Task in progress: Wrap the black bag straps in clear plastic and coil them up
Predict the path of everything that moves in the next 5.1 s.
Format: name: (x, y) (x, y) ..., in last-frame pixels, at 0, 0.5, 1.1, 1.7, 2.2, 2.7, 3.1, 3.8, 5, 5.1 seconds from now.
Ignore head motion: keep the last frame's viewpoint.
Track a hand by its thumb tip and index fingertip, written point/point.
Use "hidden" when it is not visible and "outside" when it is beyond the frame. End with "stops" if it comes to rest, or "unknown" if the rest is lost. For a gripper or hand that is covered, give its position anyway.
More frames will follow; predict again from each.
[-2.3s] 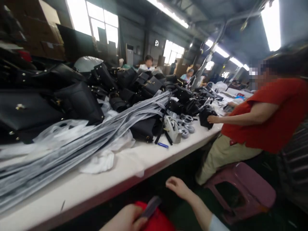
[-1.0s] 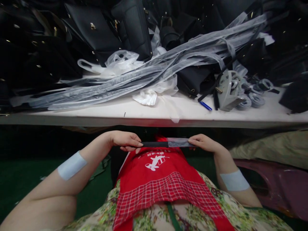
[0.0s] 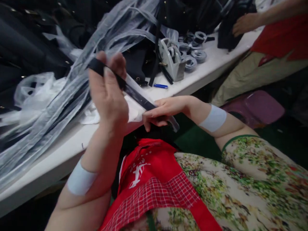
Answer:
black strap in clear plastic sleeve: (135, 94) (150, 90) (154, 111) (139, 114) (146, 102) (152, 106) (124, 109) (139, 124) (108, 108) (122, 113)
left hand: (109, 67)/(113, 56) (136, 75)/(136, 63) (147, 115)/(152, 125) (139, 105)/(143, 100) (139, 86)/(151, 98) (146, 104)/(153, 121) (125, 104)/(136, 106) (128, 109)/(144, 128) (110, 105)/(122, 108) (131, 115)/(133, 117)
right hand: (143, 117)/(148, 133) (163, 95)/(161, 121) (158, 118)/(150, 107) (144, 131)/(145, 136) (143, 120)/(141, 118) (157, 108)/(151, 99) (136, 136)/(136, 142) (141, 129)/(140, 121) (137, 143)/(140, 147) (142, 131)/(146, 138)

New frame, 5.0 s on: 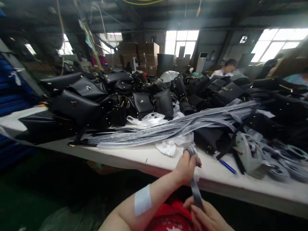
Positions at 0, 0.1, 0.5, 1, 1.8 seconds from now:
black strap in clear plastic sleeve: (191, 155) (197, 165) (202, 185) (201, 186) (206, 207)
left hand: (198, 156)/(201, 162) (208, 174)/(203, 175) (200, 166)/(206, 189) (195, 166)/(205, 186) (213, 200)/(213, 194)
right hand: (197, 202)/(190, 207) (209, 195)/(201, 204) (214, 179)/(208, 183) (202, 188)/(199, 189) (209, 207)/(207, 207)

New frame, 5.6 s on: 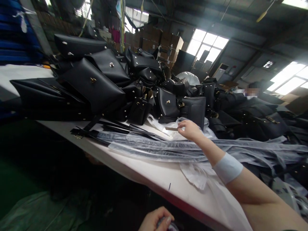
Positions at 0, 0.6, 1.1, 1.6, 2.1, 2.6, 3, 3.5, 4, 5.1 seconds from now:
small white paper strip: (172, 128) (202, 144) outside outside outside outside outside outside outside outside
right hand: (179, 130)/(178, 130) (210, 140)/(211, 146) outside outside outside outside outside outside outside outside

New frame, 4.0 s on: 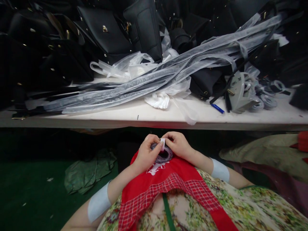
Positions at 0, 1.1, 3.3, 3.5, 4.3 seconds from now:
black strap in clear plastic sleeve: (162, 153) (163, 140) hidden (194, 139) (180, 134)
small white paper strip: (163, 144) (168, 140) hidden (190, 140) (180, 136)
left hand: (162, 143)/(160, 147) (169, 145)/(167, 144) unknown
right hand: (164, 139)/(162, 141) (166, 139)/(167, 141) (257, 102)/(249, 108) (251, 107)/(247, 112) (184, 136)/(182, 142)

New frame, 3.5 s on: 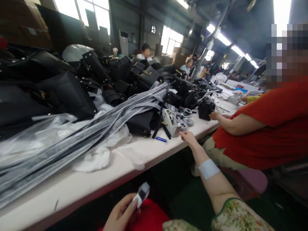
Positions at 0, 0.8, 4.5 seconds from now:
black strap in clear plastic sleeve: (142, 193) (130, 193) hidden
small white paper strip: (138, 200) (128, 198) hidden
left hand: (141, 198)/(144, 200) (130, 201)/(134, 200) (125, 194)/(129, 192)
right hand: (180, 132)/(180, 136) (131, 198)/(134, 205) (132, 197)/(131, 199)

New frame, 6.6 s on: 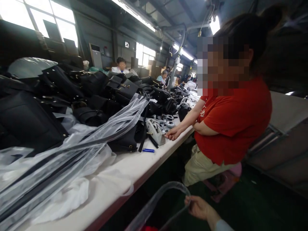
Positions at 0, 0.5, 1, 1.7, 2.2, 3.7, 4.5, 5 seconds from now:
black strap in clear plastic sleeve: (168, 187) outside outside outside outside outside (114, 210) (129, 212)
right hand: (183, 197)/(192, 207) outside (163, 199)/(169, 199) (158, 200)/(149, 199) (149, 227)/(133, 221) (136, 228)/(128, 212) (120, 227)/outside outside

